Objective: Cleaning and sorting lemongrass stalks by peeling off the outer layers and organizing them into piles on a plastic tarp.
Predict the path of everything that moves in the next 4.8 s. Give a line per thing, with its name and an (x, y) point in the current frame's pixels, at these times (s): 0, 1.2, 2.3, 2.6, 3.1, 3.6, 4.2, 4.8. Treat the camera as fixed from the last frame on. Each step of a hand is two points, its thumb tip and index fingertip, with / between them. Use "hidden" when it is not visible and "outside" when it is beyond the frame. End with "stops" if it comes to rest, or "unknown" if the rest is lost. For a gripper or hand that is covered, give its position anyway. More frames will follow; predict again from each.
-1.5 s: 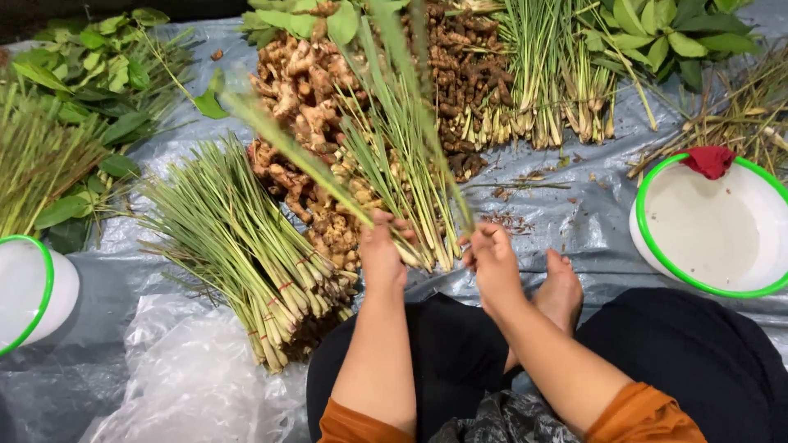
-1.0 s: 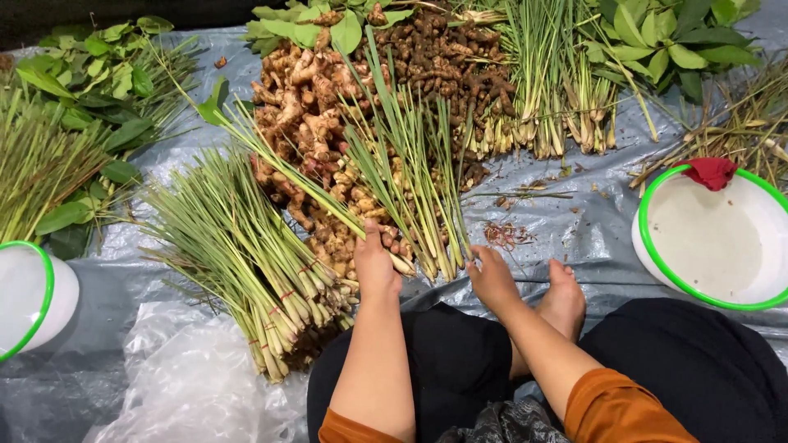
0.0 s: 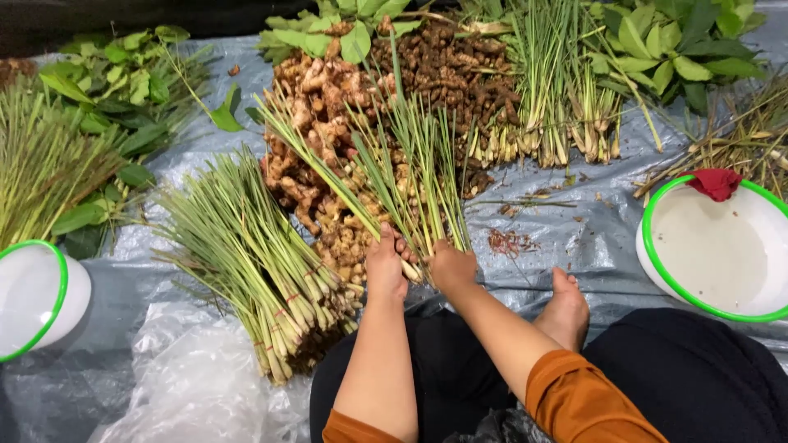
bundle of long lemongrass stalks: (330, 180) (361, 169) (290, 201) (254, 260) (371, 398) (380, 426) (358, 427) (317, 360)
left hand: (381, 226)/(398, 236) (393, 224)/(410, 224) (388, 237)/(408, 261) (407, 258)/(422, 284) (493, 343)/(465, 324) (499, 375)/(469, 363) (453, 365)/(436, 357) (435, 305)/(422, 298)
right hand: (429, 257)/(439, 254) (429, 274)/(432, 257) (467, 246)/(435, 243) (450, 259)/(435, 273) (489, 305)/(489, 309) (492, 326)/(467, 354) (461, 331)/(463, 340) (507, 278)/(516, 271)

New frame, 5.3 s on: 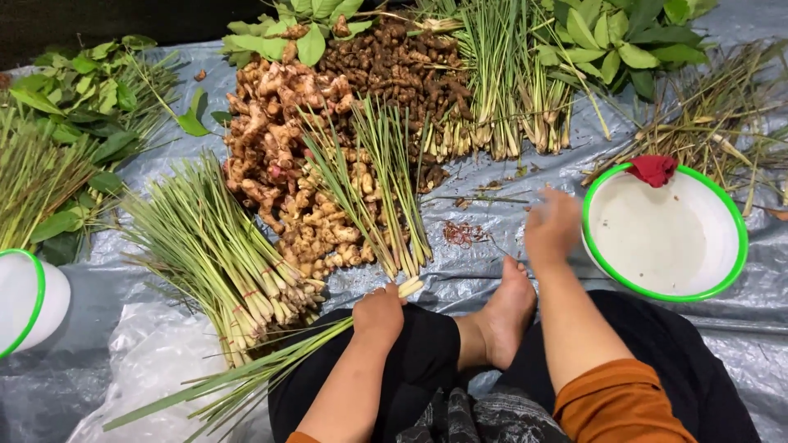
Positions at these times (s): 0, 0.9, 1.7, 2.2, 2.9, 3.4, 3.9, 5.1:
bundle of long lemongrass stalks: (286, 356) (318, 350) (362, 365) (324, 384) (414, 311) (403, 299) (400, 382) (348, 394)
small rubber band: hidden (464, 241) (495, 293) (470, 304) (451, 298) (468, 343) (528, 303) (429, 307)
left hand: (401, 299)/(388, 297) (412, 294)/(396, 289) (457, 312)/(448, 298) (428, 314)/(424, 312) (440, 305)/(438, 298) (416, 277)/(431, 277) (503, 339)/(488, 304) (459, 327)/(437, 299)
right hand: (536, 209)/(541, 192) (464, 253)/(465, 250) (514, 268)/(525, 296) (476, 328)/(453, 273) (457, 309)/(461, 306) (527, 385)/(495, 365) (577, 374)/(537, 233) (482, 326)/(468, 343)

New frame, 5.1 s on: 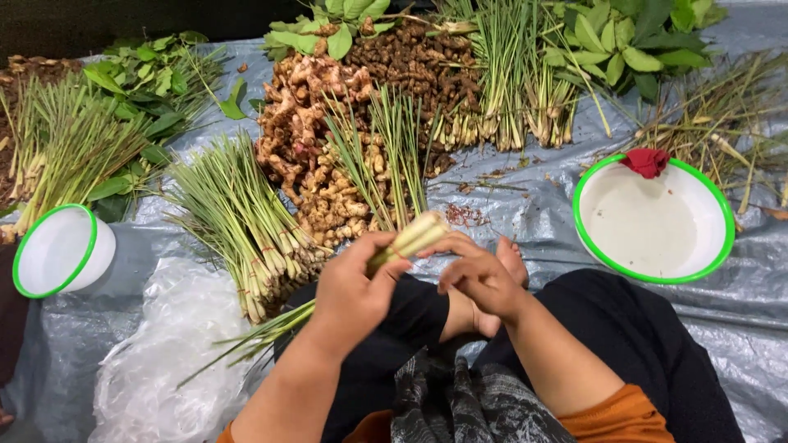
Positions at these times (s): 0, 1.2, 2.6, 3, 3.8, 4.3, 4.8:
bundle of long lemongrass stalks: (314, 308) (270, 294) (349, 169) (305, 188) (247, 230) (241, 235) hidden
left hand: (416, 265)/(401, 241) (425, 268)/(419, 276) (407, 262)/(423, 266) (355, 271)/(364, 265) (286, 264)/(268, 244) (293, 260)/(264, 249) (353, 222)/(351, 236)
right hand: (446, 278)/(433, 294) (433, 284)/(426, 278) (418, 287)/(409, 298) (399, 320)/(389, 319) (402, 305)/(400, 310) stops

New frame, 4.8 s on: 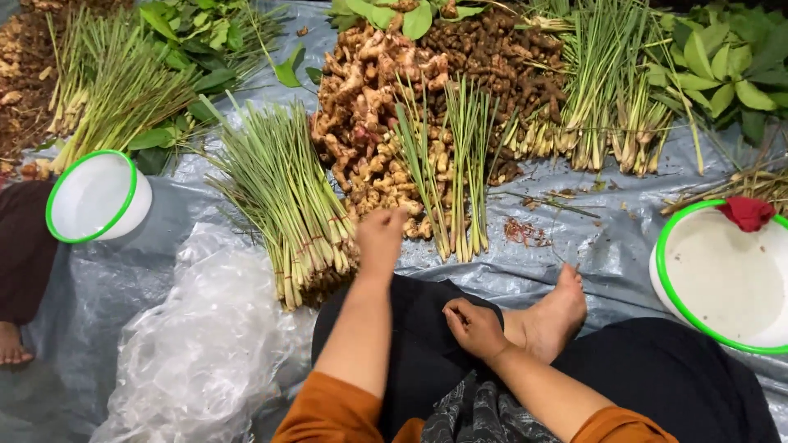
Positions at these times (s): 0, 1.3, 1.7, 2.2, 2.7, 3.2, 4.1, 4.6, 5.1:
bunch of long lemongrass stalks: (421, 172) (419, 181) (427, 171) (408, 132) (377, 118) (414, 133) (426, 141) (415, 143) (426, 155)
left hand: (411, 211)/(406, 226) (446, 242)/(436, 253) (435, 234)/(439, 226) (443, 199)/(453, 211) (413, 182)/(422, 197) (432, 189)/(439, 203) (449, 193)/(454, 220) (459, 198)/(464, 224) (508, 233)/(491, 227)
right hand: (449, 311)/(446, 311) (465, 316)/(462, 309) (465, 316)/(463, 308) (467, 318)/(463, 310) (470, 274)/(470, 272) (474, 257)/(482, 258) (448, 248)/(458, 242) (472, 225)/(466, 227) (501, 238)/(488, 241)

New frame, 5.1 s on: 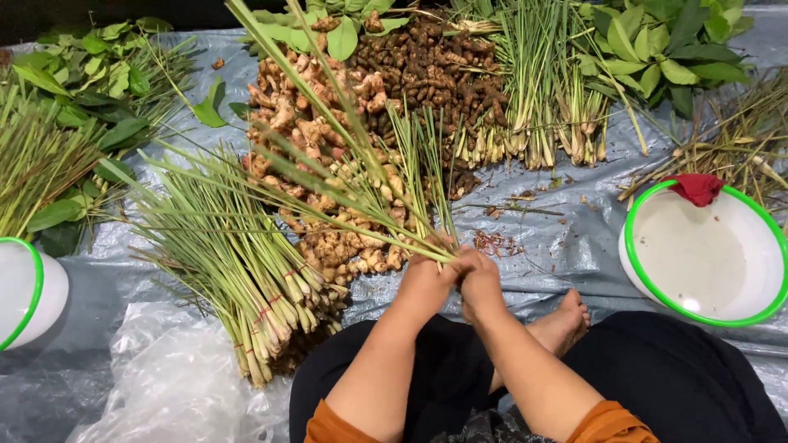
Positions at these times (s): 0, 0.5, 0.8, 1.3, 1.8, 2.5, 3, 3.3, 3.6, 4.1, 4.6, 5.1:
bunch of long lemongrass stalks: (367, 185) (364, 345) (358, 349) (301, 356) (304, 347) (310, 343) stops
bunch of short lemongrass stalks: (426, 178) (426, 178) (426, 178) (426, 178) (426, 178) (426, 178) (424, 189) (420, 189) (423, 191) (415, 188) (467, 181) (484, 220)
left hand: (470, 257)/(451, 251) (460, 289)/(453, 290) (474, 303)/(448, 294) (389, 255)/(372, 266) (394, 257)/(379, 261) (406, 266)/(390, 256) (409, 269)/(393, 261) (410, 269)/(394, 264) (410, 271)/(394, 265) (409, 270)/(393, 266) (406, 265)/(393, 259) (405, 266)/(392, 259)
right hand: (463, 255)/(451, 262) (485, 257)/(466, 260) (481, 241)/(440, 241) (424, 281)/(421, 276) (414, 274)/(422, 271) (447, 265)/(461, 243) (448, 265)/(458, 246) (426, 269)/(445, 258) (434, 270)/(443, 258) (415, 266)/(432, 265) (414, 245)/(441, 242) (432, 241)/(436, 242)

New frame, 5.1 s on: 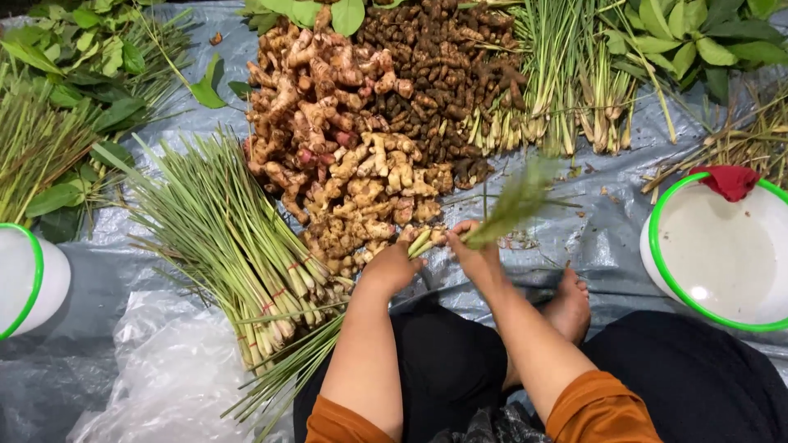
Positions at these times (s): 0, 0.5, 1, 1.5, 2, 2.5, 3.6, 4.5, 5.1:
bunch of long lemongrass stalks: (323, 337) (321, 340) (321, 335) (319, 339) (318, 343) (315, 340) outside outside outside
bunch of short lemongrass stalks: (505, 215) (419, 178) (427, 187) stops
short thin lemongrass stalk: hidden hidden hidden hidden (460, 197) (483, 184) (406, 245) (371, 283) (371, 283)
left hand: (419, 261)/(406, 253) (419, 265)/(404, 259) (415, 263)/(400, 255) (417, 265)/(401, 260) (415, 267)/(400, 259) (416, 265)/(402, 260) (436, 363)/(409, 321) (402, 341)/(392, 343) (405, 343)/(392, 347)
right hand: (448, 235)/(452, 236) (432, 236)/(449, 203) (466, 263)/(478, 245) (473, 262)/(473, 245) (460, 273)/(471, 270) (516, 243)/(509, 238) (468, 337)/(466, 332) (463, 264)/(471, 267) (445, 269)/(454, 255)

